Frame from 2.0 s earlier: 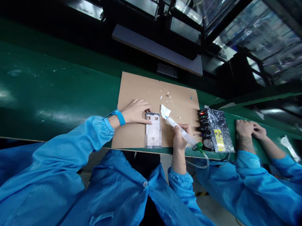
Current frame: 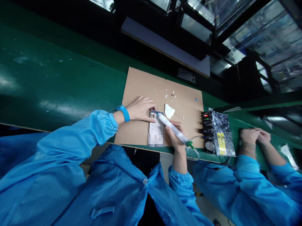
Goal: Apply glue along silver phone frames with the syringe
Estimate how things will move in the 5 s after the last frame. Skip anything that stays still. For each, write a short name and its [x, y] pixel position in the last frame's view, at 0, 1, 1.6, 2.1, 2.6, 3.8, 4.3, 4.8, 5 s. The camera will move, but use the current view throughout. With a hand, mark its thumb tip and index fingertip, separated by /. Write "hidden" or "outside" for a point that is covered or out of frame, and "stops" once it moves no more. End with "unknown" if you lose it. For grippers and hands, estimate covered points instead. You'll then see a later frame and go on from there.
right hand: [202, 125]/[195, 128] [257, 129]/[243, 134] [247, 134]/[252, 135] [247, 131]/[250, 136] [254, 130]/[253, 135] unknown

